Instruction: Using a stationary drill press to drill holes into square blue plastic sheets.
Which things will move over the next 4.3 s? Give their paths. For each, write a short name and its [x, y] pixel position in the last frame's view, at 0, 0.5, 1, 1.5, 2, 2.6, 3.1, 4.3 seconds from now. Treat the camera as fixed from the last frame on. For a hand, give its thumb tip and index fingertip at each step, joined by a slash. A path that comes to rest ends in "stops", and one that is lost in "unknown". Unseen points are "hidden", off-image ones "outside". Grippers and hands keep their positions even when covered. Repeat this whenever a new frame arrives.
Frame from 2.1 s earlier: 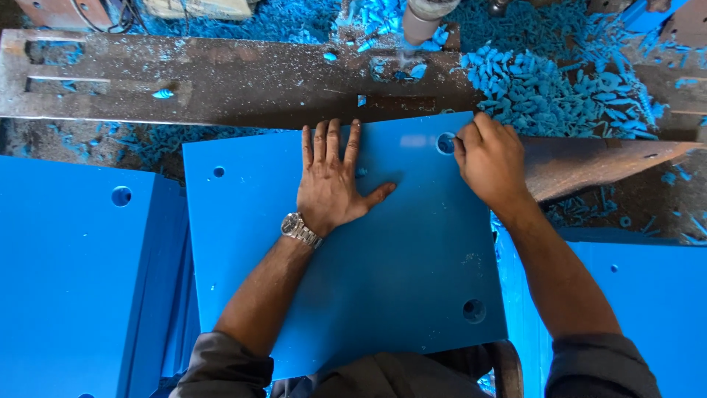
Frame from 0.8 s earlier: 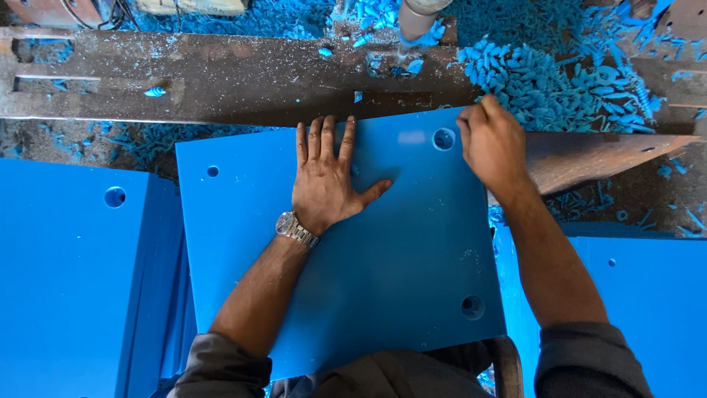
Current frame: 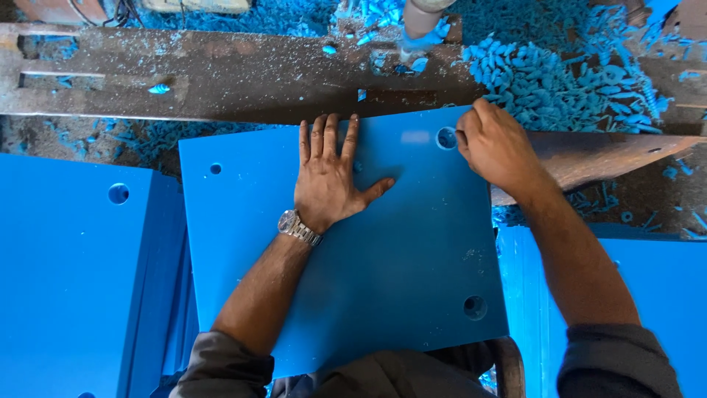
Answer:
left hand: [393, 183]/[351, 114] [394, 182]/[352, 114] [394, 183]/[352, 115] [394, 182]/[352, 116] [393, 182]/[352, 115] [394, 184]/[353, 116] [394, 183]/[354, 116] [362, 354]/[370, 299]
right hand: [460, 138]/[470, 130] [463, 122]/[467, 114] [464, 143]/[470, 131] [442, 150]/[443, 140] [453, 150]/[458, 140] [451, 157]/[455, 150] [453, 171]/[448, 154] [452, 178]/[461, 144]

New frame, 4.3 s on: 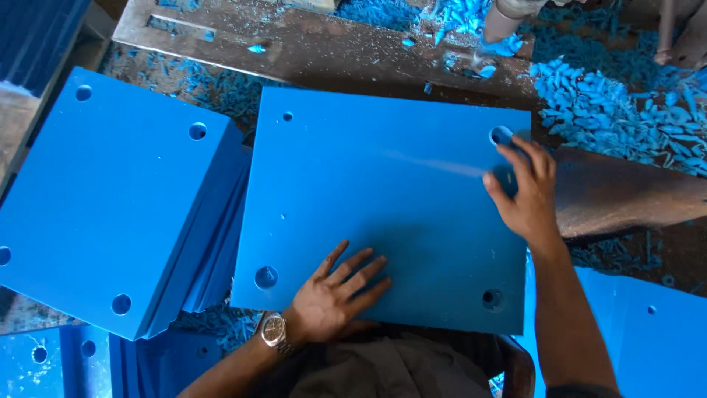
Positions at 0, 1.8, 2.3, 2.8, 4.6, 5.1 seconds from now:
blue plastic sheet with corner holes: [384, 210] [332, 172] [343, 178] [384, 170] [381, 169] [385, 175]
drill press feed handle: [666, 28] hidden outside outside [651, 28] [654, 18]
left hand: [367, 328]/[386, 275] [257, 195]/[206, 158] [266, 184]/[224, 151] [306, 167]/[271, 127] [424, 102]/[409, 42] [427, 105]/[408, 47]

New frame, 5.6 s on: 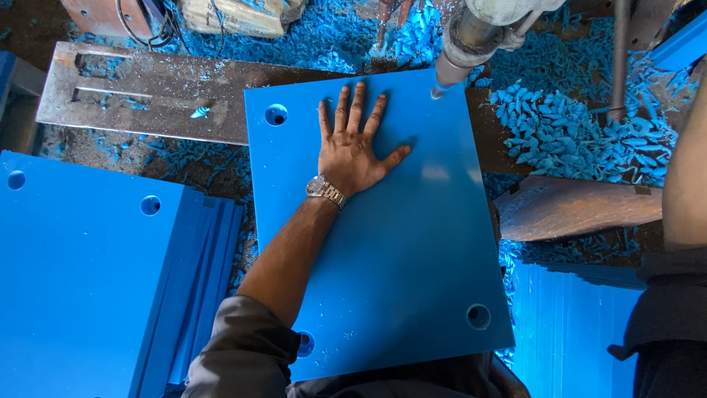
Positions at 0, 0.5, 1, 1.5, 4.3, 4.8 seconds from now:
drill press feed handle: [620, 55] [609, 54] [606, 52] [605, 50] hidden hidden
right hand: outside [660, 40]/[651, 50] [685, 51]/[669, 63] [702, 57]/[681, 70] unknown

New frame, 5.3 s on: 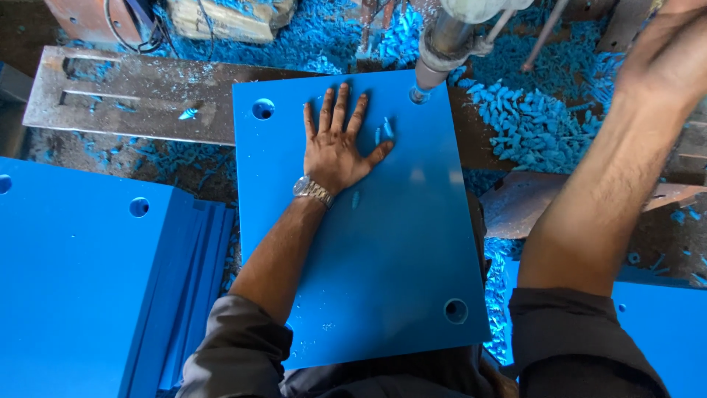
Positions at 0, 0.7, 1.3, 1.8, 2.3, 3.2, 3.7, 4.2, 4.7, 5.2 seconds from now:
blue plastic sheet with corner holes: [359, 214] [360, 213] [361, 212] [358, 214] [358, 214] [361, 216] [364, 212] [364, 223] [369, 234] [369, 236]
drill press feed handle: [546, 33] [549, 21] [547, 21] [542, 17] [542, 22] [551, 11] [573, 27] [596, 45] [609, 33] [621, 21]
left hand: [389, 145]/[363, 94] [389, 145]/[362, 94] [389, 144]/[362, 93] [390, 146]/[363, 94] [391, 146]/[364, 98] [393, 147]/[365, 96] [394, 144]/[364, 94] [397, 156]/[371, 103] [412, 171]/[391, 114] [416, 175]/[396, 117]
right hand: outside/[693, 5] outside/[687, 30] outside/[672, 23] outside/[666, 51] outside/[670, 55] outside/[684, 55] unknown

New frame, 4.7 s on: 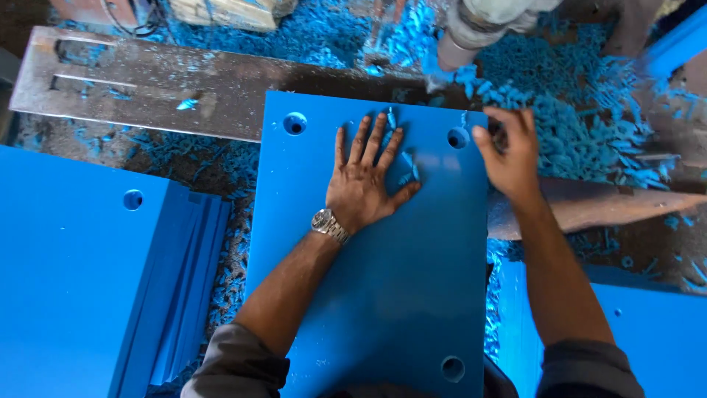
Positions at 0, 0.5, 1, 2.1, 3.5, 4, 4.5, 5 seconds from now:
blue plastic sheet with corner holes: [370, 250] [370, 252] [368, 251] [368, 251] [372, 252] [370, 253] [375, 252] [386, 245]
drill press feed handle: [641, 82] [653, 73] stops
left hand: [417, 187]/[398, 127] [421, 192]/[403, 131] [421, 192]/[403, 133] [422, 193]/[402, 136] [426, 196]/[405, 137] [425, 194]/[404, 136] [559, 290]/[566, 248] [366, 331]/[355, 286]
right hand: [474, 128]/[487, 111] [480, 141]/[485, 142] [464, 150]/[481, 142] [479, 150]/[487, 141] [475, 141]/[486, 133] [482, 155]/[492, 143] [577, 212]/[576, 213] [487, 225]/[498, 201]

